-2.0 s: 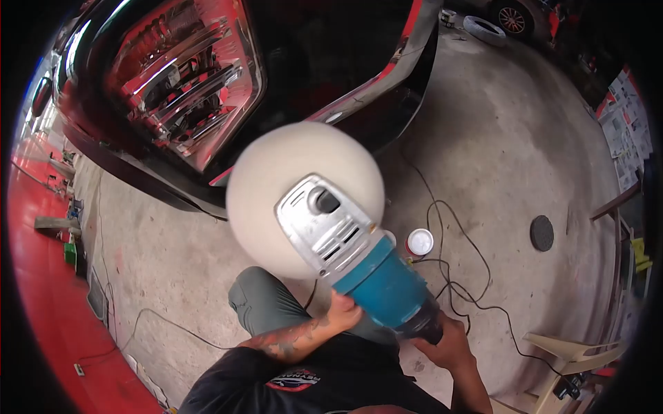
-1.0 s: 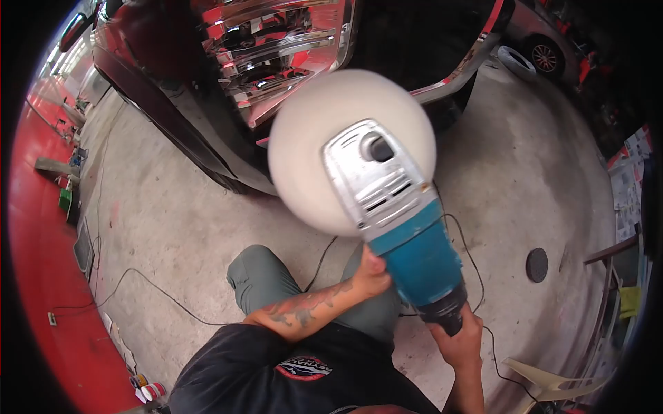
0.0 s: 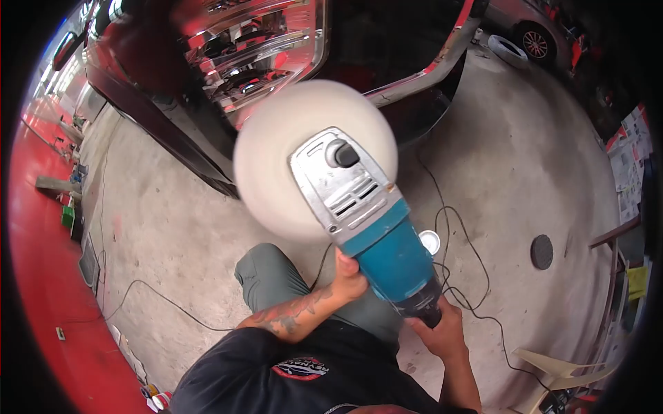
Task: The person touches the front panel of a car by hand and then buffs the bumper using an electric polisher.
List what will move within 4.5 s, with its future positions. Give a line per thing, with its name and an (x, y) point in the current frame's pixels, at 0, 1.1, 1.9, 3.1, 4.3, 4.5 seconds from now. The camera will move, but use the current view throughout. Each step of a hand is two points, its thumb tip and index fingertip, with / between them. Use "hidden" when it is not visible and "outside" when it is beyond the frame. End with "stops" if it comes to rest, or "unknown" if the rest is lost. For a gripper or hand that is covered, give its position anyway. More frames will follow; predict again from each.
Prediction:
teal electric polisher with white pad: (352, 202) (475, 83) (339, 225) (446, 174) (424, 192) (373, 225)
left hand: (346, 262)/(373, 214) (488, 94)/(485, 114) (325, 263)/(341, 242) (462, 203)/(468, 204) (438, 231)/(430, 213) (391, 271)/(390, 241)
right hand: (405, 320)/(421, 298) (453, 230)/(453, 225) (387, 323)/(393, 304) (487, 268)/(491, 260) (417, 286)/(417, 286) (393, 311)/(399, 299)

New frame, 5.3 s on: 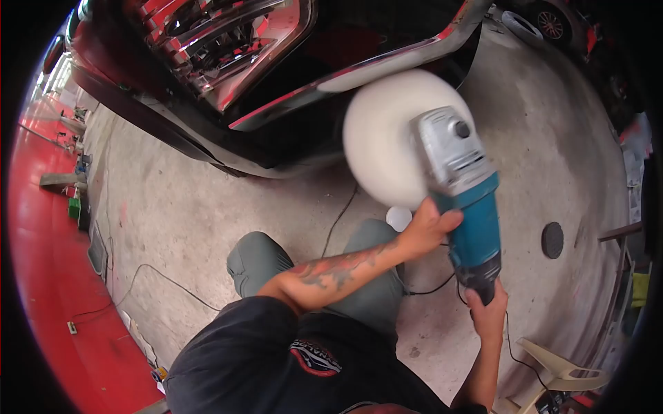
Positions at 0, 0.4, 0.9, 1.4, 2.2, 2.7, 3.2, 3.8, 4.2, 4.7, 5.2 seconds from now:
teal electric polisher with white pad: (448, 171) (431, 178) (374, 197) (488, 137) (352, 199) (431, 179) (524, 134) (509, 124) (438, 169) (355, 210) (457, 175)
left hand: (460, 210)/(469, 191) (444, 225)/(450, 202) (398, 254)/(394, 215) (505, 165)/(504, 169) (377, 260)/(376, 226) (446, 216)/(440, 220) (537, 125)/(531, 142) (535, 136)/(536, 148) (464, 213)/(465, 193) (374, 272)/(380, 237) (473, 198)/(462, 187)
right hand: (467, 291)/(477, 280) (457, 293)/(464, 281) (424, 297)/(433, 279) (492, 244)/(494, 240) (430, 291)/(438, 272) (424, 277)/(426, 271) (533, 222)/(531, 225) (553, 232)/(554, 233) (475, 279)/(479, 268) (392, 307)/(400, 291) (428, 254)/(422, 253)

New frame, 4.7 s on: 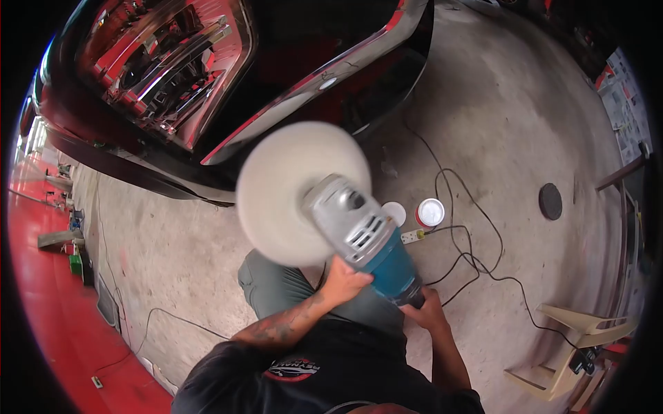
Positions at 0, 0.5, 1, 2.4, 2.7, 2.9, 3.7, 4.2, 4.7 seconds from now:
teal electric polisher with white pad: (342, 219) (438, 162) (393, 205) (389, 210) (385, 206) (351, 228) (343, 225) (353, 222) (300, 249)
left hand: (371, 277)/(371, 241) (458, 182)/(445, 173) (421, 229)/(395, 213) (417, 235)/(399, 218) (405, 246)/(394, 221) (373, 280)/(371, 246) (335, 294)/(363, 247) (353, 290)/(370, 252) (316, 311)/(327, 259)
right hand: (399, 306)/(405, 288) (425, 246)/(419, 246) (392, 281)/(383, 275) (390, 285)/(387, 286) (387, 288)/(387, 283) (382, 306)/(386, 297) (410, 335)/(419, 320) (420, 350)/(427, 336) (389, 327)/(394, 307)

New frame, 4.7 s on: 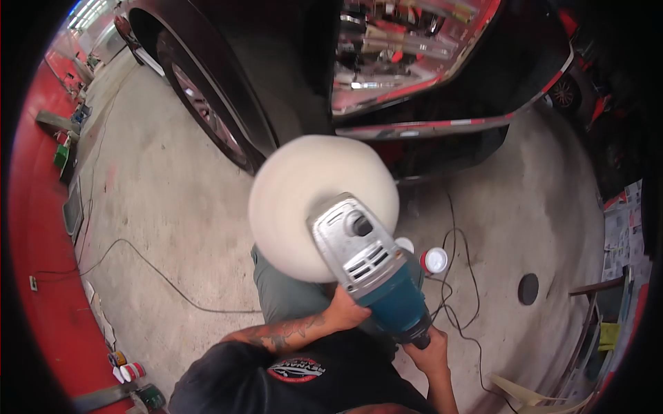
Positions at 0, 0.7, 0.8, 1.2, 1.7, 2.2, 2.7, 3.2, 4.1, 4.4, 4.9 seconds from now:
teal electric polisher with white pad: (354, 248) (303, 155) (295, 139) (197, 119) (163, 81) (156, 72) (150, 76) (140, 58) outside hidden hidden
left hand: (366, 309)/(379, 266) (269, 272)/(369, 159) (247, 269)/(354, 143) (165, 156)/(225, 139) (121, 78)/(173, 91) (95, 58)/(147, 74) (105, 65)/(149, 76) (86, 39)/(136, 44) unknown
right hand: (403, 342)/(411, 326) (385, 296)/(403, 271) (384, 301)/(407, 272) (333, 292)/(362, 238) (272, 300)/(308, 245) (185, 292)/(244, 251) (162, 229)/(242, 219) (133, 255)/(207, 209) unknown

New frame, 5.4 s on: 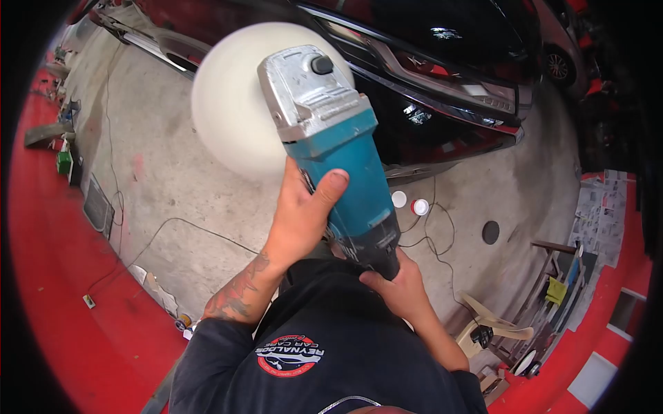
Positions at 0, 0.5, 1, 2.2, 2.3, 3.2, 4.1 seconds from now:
teal electric polisher with white pad: (316, 124) (307, 119) (314, 119) (393, 181) (416, 189) (334, 149) (323, 130)
left hand: (338, 169)/(333, 142) (319, 154)/(324, 136) (332, 166)/(331, 142) (418, 241)/(409, 206) (439, 249)/(428, 213) (331, 184)/(350, 162) (357, 176)/(347, 149)
right hand: (358, 276)/(370, 245) (352, 273)/(363, 238) (359, 273)/(373, 240) (406, 312)/(422, 291) (415, 321)/(430, 304) (383, 290)/(402, 256) (376, 273)/(385, 240)

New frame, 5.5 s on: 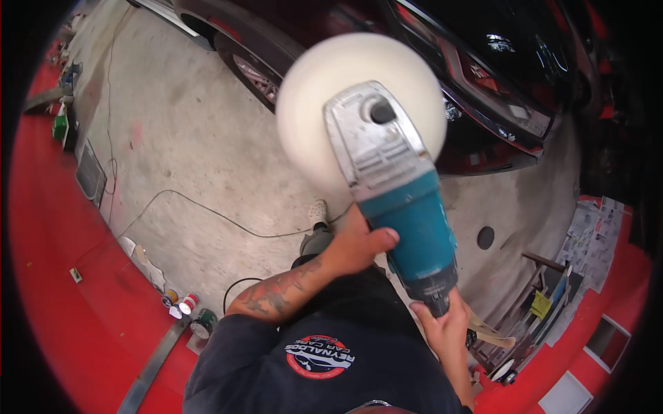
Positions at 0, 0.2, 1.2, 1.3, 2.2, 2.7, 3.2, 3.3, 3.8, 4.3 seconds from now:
teal electric polisher with white pad: (385, 166) (359, 174) (373, 144) (396, 162) (342, 184) (315, 157) (350, 196) (346, 193) (328, 174) (294, 150)
left hand: (400, 239)/(402, 186) (372, 241)/(383, 191) (384, 217)/(396, 163) (398, 245)/(418, 197) (358, 230)/(362, 195) (342, 203)/(334, 171) (372, 237)/(365, 211) (369, 236)/(363, 209) (346, 222)/(346, 190) (310, 188)/(312, 157)
right hand: (410, 304)/(433, 282) (404, 304)/(428, 282) (400, 291)/(422, 267) (415, 306)/(436, 286) (392, 279)/(406, 263) (366, 250)/(377, 229) (382, 275)/(391, 260) (381, 275)/(392, 259) (374, 260)/(390, 238) (355, 237)/(371, 211)

